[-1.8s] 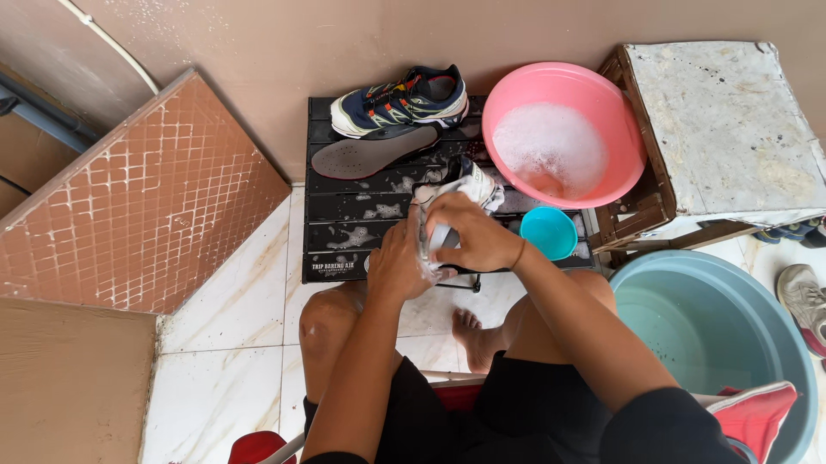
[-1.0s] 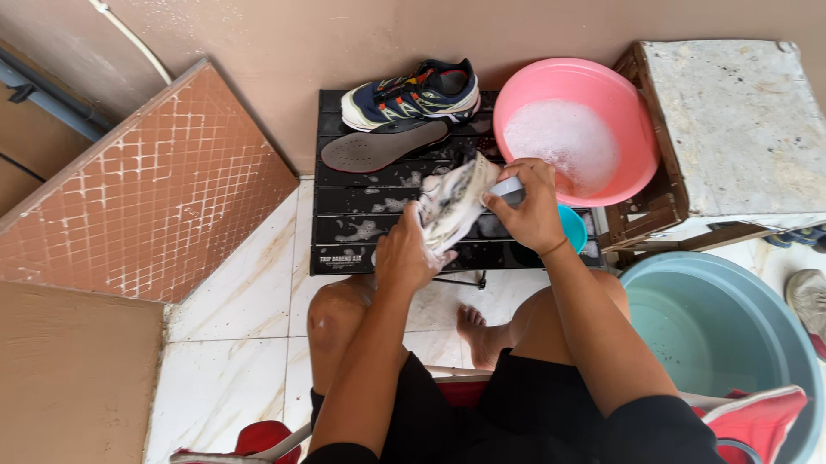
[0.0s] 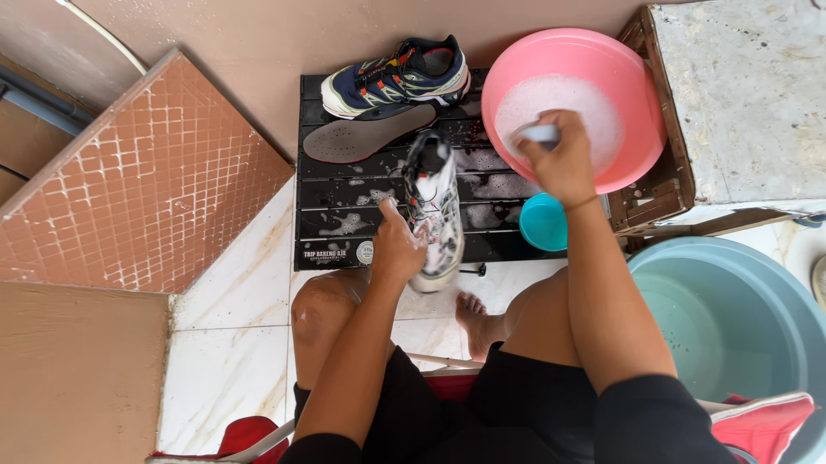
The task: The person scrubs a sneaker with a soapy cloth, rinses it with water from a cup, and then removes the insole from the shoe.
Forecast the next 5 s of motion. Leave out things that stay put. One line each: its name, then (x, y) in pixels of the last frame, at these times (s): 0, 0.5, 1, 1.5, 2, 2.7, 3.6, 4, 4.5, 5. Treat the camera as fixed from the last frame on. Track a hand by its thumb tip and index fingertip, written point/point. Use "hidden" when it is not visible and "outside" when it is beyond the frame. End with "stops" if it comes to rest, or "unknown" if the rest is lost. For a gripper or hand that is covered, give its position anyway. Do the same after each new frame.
small white scrub brush: (538, 134) (456, 205) (446, 192) (448, 184) (453, 173) (444, 183) (447, 181) (445, 178) (449, 193) (465, 182)
left hand: (421, 229)/(392, 204) (424, 177)/(418, 173) (426, 160)/(429, 168) (420, 157)/(428, 167) (421, 157)/(426, 166) (431, 165)/(410, 171) (431, 166)/(416, 170) (432, 166)/(419, 173) (417, 161)/(413, 158) (422, 166)/(394, 138)
right hand: (522, 142)/(540, 130) (444, 214)/(450, 201) (435, 201)/(439, 197) (434, 194)/(443, 186) (440, 180)/(451, 171) (428, 195)/(438, 184) (431, 189)/(445, 182) (431, 184)/(445, 181) (441, 206)/(447, 193) (456, 191)/(465, 177)

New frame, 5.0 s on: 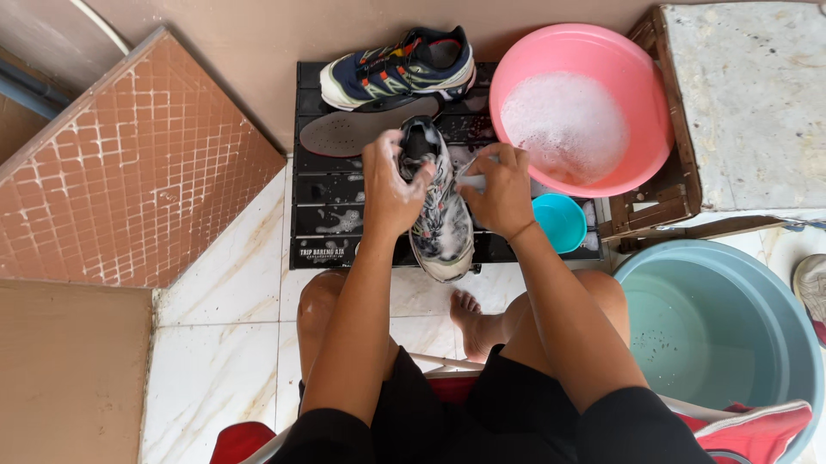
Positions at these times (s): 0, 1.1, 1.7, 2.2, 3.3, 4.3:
navy and cream sneaker: (436, 201) (412, 187) (405, 191) (391, 180) stops
teal plastic cup: (559, 223) (559, 223) (559, 223) (540, 221) (436, 191) (451, 180)
left hand: (430, 165)/(401, 135) (393, 178)/(386, 141) (393, 176)/(381, 149) (447, 212)/(452, 206) (426, 169)/(424, 184) (458, 190)/(437, 151)
right hand: (461, 190)/(471, 177) (473, 188)/(477, 177) (501, 221)/(509, 198) (527, 253)/(556, 194) (462, 226)/(450, 143) (438, 197)/(432, 204)

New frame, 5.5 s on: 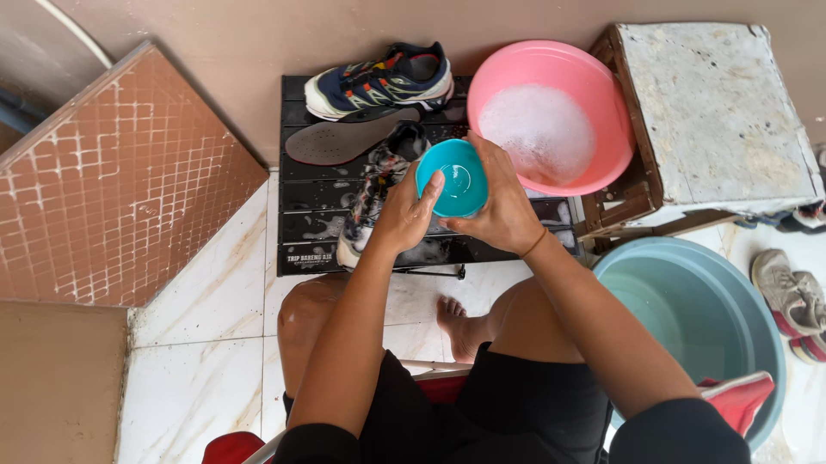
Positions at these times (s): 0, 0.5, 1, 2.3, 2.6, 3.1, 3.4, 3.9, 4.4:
navy and cream sneaker: (376, 191) (376, 191) (376, 191) (389, 198) (396, 207) (408, 196) (410, 194) stops
teal plastic cup: (452, 178) (687, 210) (659, 346) (523, 191) (438, 166) (438, 200) (435, 221) (449, 229) (464, 188)
left hand: (437, 177)/(441, 163) (466, 218)/(459, 181) (426, 192)/(413, 163) (364, 197)/(349, 173) (379, 218)/(368, 189) (399, 227)/(378, 188) (398, 244)/(376, 197) (390, 243)/(374, 201) (417, 205)/(390, 154)
right hand: (444, 221)/(468, 134) (659, 260)/(708, 164) (641, 367)/(677, 329) (521, 232)/(530, 155) (438, 205)/(452, 134) (453, 236)/(449, 164) (446, 258)/(446, 180) (457, 265)/(461, 191) (457, 221)/(481, 154)

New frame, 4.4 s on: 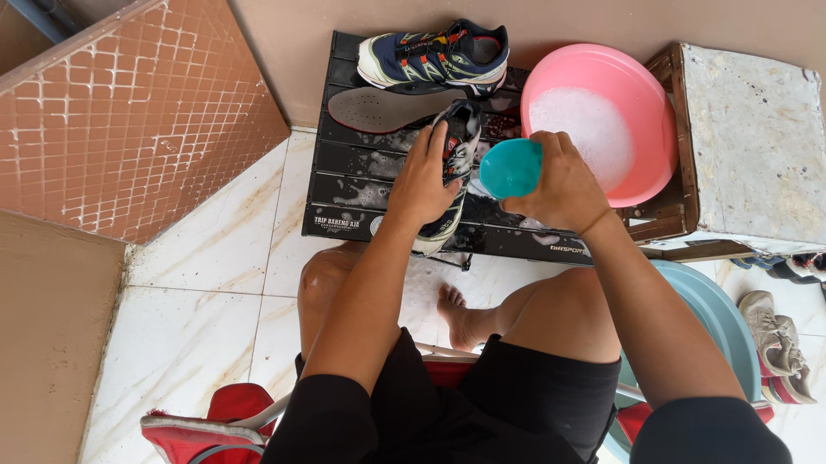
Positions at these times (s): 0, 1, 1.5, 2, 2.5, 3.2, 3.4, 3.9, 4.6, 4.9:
teal plastic cup: (512, 170) (499, 135) (525, 219) (541, 224) (639, 231) (657, 357) (625, 351) (705, 293) (523, 112) (518, 116)
left hand: (456, 181)/(440, 124) (455, 171)/(458, 148) (454, 159)/(443, 112) (419, 219)/(421, 134) (468, 212)/(475, 164) (468, 201)/(469, 155) (478, 191)/(479, 149) (460, 183)/(463, 142) (470, 191)/(445, 126) (466, 192)/(436, 125)
right hand: (497, 203)/(534, 140) (503, 182)/(519, 101) (512, 254)/(539, 197) (506, 256)/(534, 195) (556, 264)/(604, 189) (620, 378)/(657, 345) (592, 372)/(623, 341) (665, 328)/(687, 270) (512, 157)/(549, 94) (518, 155)/(559, 97)

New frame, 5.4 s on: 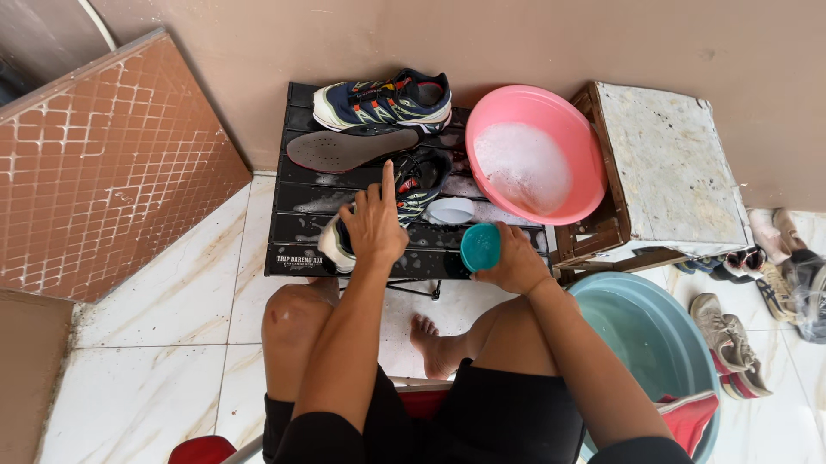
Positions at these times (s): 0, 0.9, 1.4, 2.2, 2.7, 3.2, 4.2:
navy and cream sneaker: (400, 200) (380, 197) (375, 194) (375, 181) (375, 181) (376, 176) (368, 208)
teal plastic cup: (481, 247) (499, 238) stops
left hand: (399, 229)/(387, 164) (366, 212)/(309, 138) (328, 170)/(285, 151) (337, 165)/(297, 145) (319, 158)/(292, 156) (316, 161)/(288, 157) (342, 237)/(288, 195)
right hand: (476, 279)/(494, 227) (447, 188)/(434, 184) (447, 184)/(446, 176) (441, 206)/(449, 184) (458, 187)/(456, 185) (466, 187)/(463, 184) (429, 201)/(432, 176)

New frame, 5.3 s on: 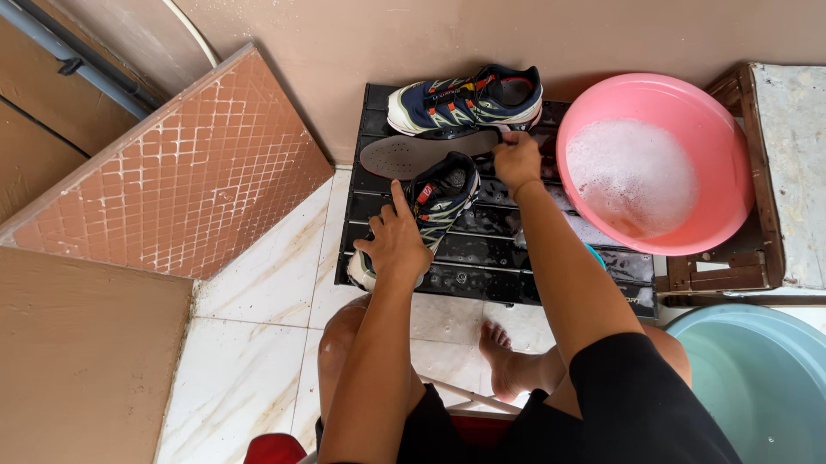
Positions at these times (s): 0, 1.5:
navy and cream sneaker: (423, 217) (390, 198)
gray insole: (426, 153) (534, 239)
left hand: (419, 253)/(392, 182) (495, 240)/(490, 216)
right hand: (504, 143)/(508, 136) (551, 157)/(550, 149)

